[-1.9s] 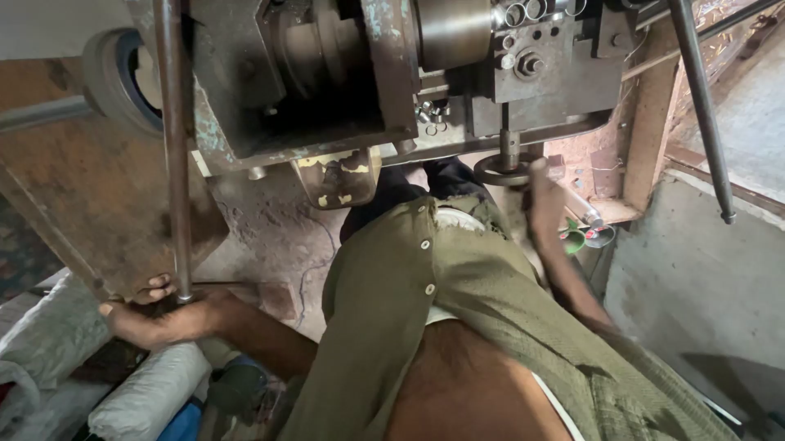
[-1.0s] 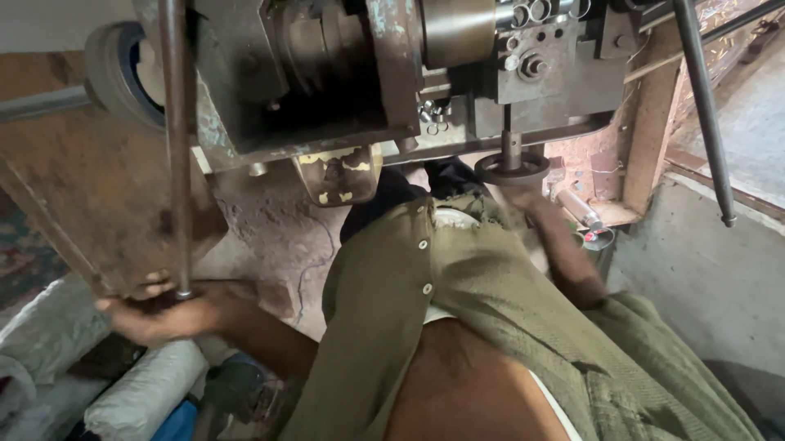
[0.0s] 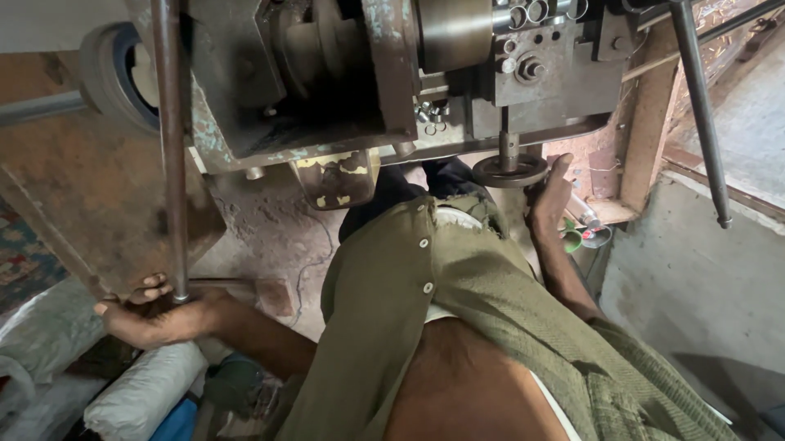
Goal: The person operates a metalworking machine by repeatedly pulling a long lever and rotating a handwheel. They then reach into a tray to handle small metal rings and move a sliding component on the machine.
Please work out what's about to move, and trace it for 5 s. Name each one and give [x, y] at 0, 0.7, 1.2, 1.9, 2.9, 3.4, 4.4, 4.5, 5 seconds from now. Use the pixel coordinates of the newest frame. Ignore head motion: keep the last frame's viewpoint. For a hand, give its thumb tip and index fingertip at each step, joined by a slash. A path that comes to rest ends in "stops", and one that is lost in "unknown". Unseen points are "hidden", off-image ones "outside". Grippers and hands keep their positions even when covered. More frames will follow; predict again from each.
long steel lever: [173, 149] [173, 150] [190, 152] [175, 148] stops
left hand: [117, 324]/[117, 292] [110, 322]/[116, 290] [178, 284]/[142, 309] [155, 300]/[103, 307] [148, 299]/[103, 305] [172, 285]/[132, 313] [127, 324]/[111, 293] [112, 323]/[132, 293] [116, 323]/[115, 291]
right hand: [570, 157]/[527, 171] [501, 170]/[501, 169] [491, 173]/[492, 166] [508, 174]/[503, 187] [478, 179]/[480, 176] [487, 178]/[493, 168] [566, 159]/[524, 165] [571, 156]/[528, 166] [515, 180]/[507, 200]

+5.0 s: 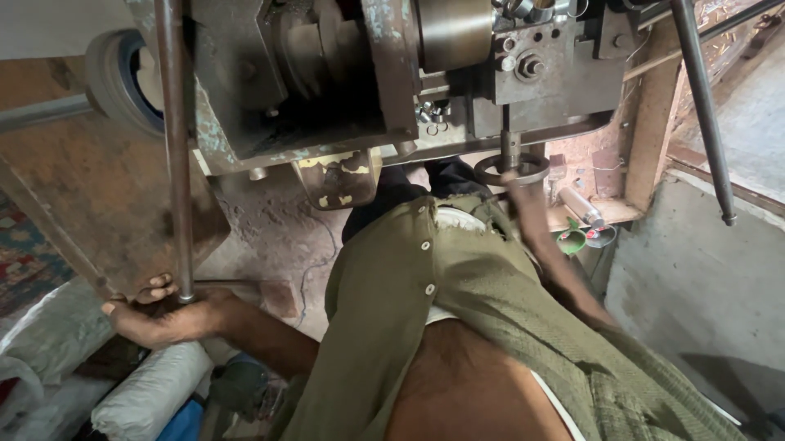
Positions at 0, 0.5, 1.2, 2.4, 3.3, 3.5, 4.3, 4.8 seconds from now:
left hand: [121, 323]/[120, 292] [109, 317]/[124, 290] [113, 324]/[140, 300] [108, 310]/[133, 296] [112, 329]/[140, 301] [102, 320]/[133, 299] [108, 326]/[134, 299] [115, 326]/[118, 297]
right hand: [518, 179]/[510, 199] [484, 197]/[486, 189] [511, 178]/[509, 175] [500, 178]/[496, 171] [525, 190]/[516, 180] [483, 188]/[491, 165] [569, 154]/[533, 181] [524, 187]/[520, 191]

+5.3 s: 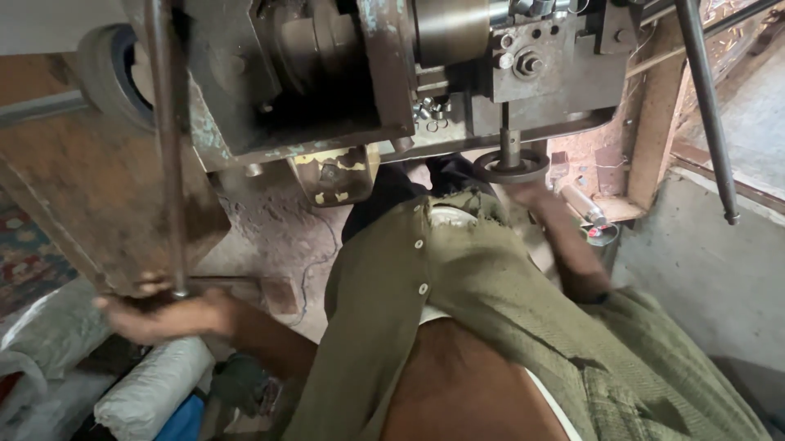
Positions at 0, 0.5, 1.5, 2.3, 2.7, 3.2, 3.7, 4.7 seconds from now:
left hand: [137, 283]/[105, 301] [105, 318]/[123, 289] [115, 318]/[116, 291] [136, 313]/[101, 304] [101, 315]/[135, 297] [104, 320]/[133, 296] [149, 326]/[120, 293] [116, 319]/[124, 288]
right hand: [500, 176]/[497, 166] [481, 181]/[484, 169] [464, 179]/[475, 171] [482, 182]/[483, 160] [483, 185]/[492, 165] [568, 153]/[526, 168] [489, 181]/[490, 182] [500, 190]/[490, 176]

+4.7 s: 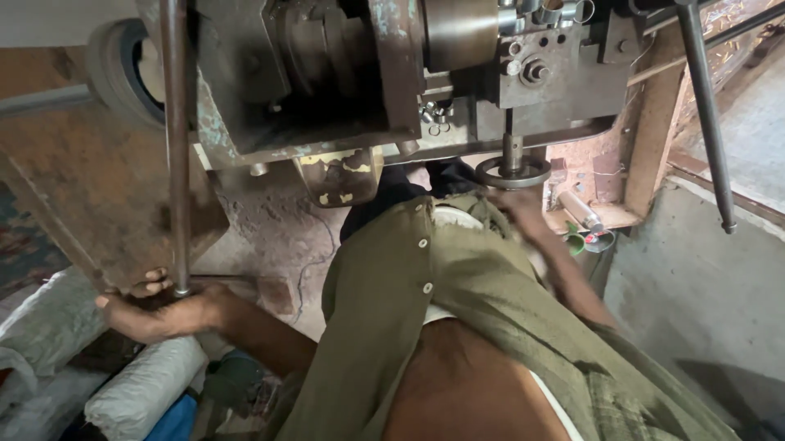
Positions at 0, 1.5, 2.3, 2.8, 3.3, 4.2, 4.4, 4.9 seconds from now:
left hand: [115, 315]/[123, 284] [100, 313]/[127, 294] [112, 314]/[121, 287] [107, 319]/[136, 293] [109, 314]/[123, 285] [177, 278]/[128, 306] [160, 273]/[117, 302] [102, 319]/[109, 290]
right hand: [500, 194]/[490, 180] [500, 172]/[498, 184] [500, 190]/[498, 179] [553, 169]/[521, 168] [570, 155]/[534, 177] [488, 180]/[482, 169] [493, 175]/[489, 167] [483, 181]/[492, 176]

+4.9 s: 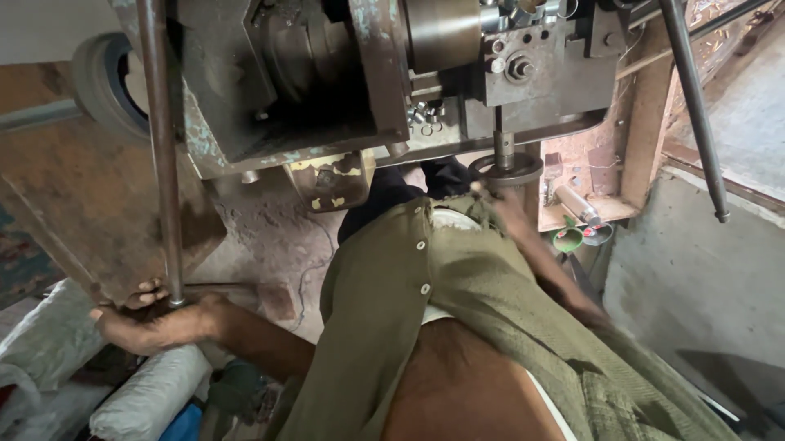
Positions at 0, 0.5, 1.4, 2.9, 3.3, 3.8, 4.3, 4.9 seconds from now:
left hand: [104, 329]/[111, 301] [109, 331]/[117, 296] [126, 325]/[108, 299] [106, 329]/[128, 300] [136, 333]/[124, 294] [174, 323]/[119, 314] [109, 327]/[122, 297] [103, 325]/[116, 298]
right hand: [480, 183]/[489, 177] [565, 161]/[527, 178] [489, 203]/[484, 200] [564, 158]/[527, 175] [488, 178]/[497, 174] [478, 194]/[485, 186] [503, 199]/[500, 186] [555, 163]/[519, 171]

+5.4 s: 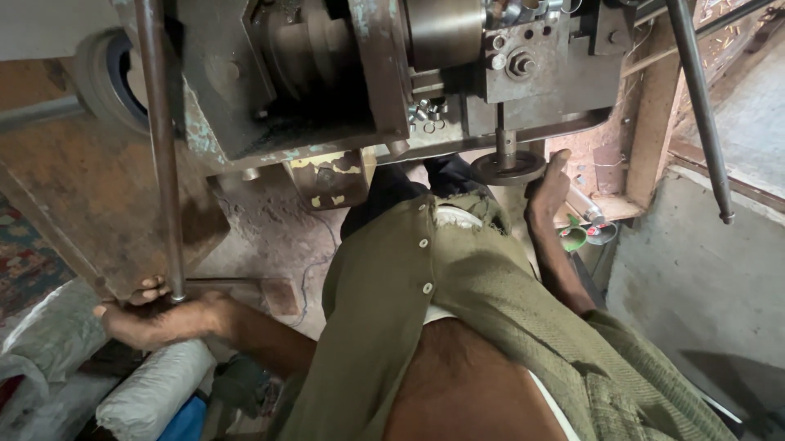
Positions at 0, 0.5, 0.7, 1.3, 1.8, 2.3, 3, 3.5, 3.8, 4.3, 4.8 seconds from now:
left hand: [107, 326]/[136, 300] [111, 318]/[121, 294] [116, 319]/[131, 294] [106, 318]/[141, 299] [102, 310]/[135, 297] [103, 317]/[138, 303] [104, 310]/[129, 294] [102, 319]/[124, 295] [94, 318]/[128, 301] [105, 319]/[124, 296] [104, 319]/[138, 301]
right hand: [568, 150]/[536, 173] [528, 172]/[518, 179] [482, 194]/[482, 183] [530, 184]/[518, 186] [558, 162]/[525, 165] [568, 147]/[537, 180] [492, 200]/[484, 197] [489, 193]/[488, 181] [482, 182]/[489, 163] [564, 154]/[530, 168] [525, 174]/[520, 172]

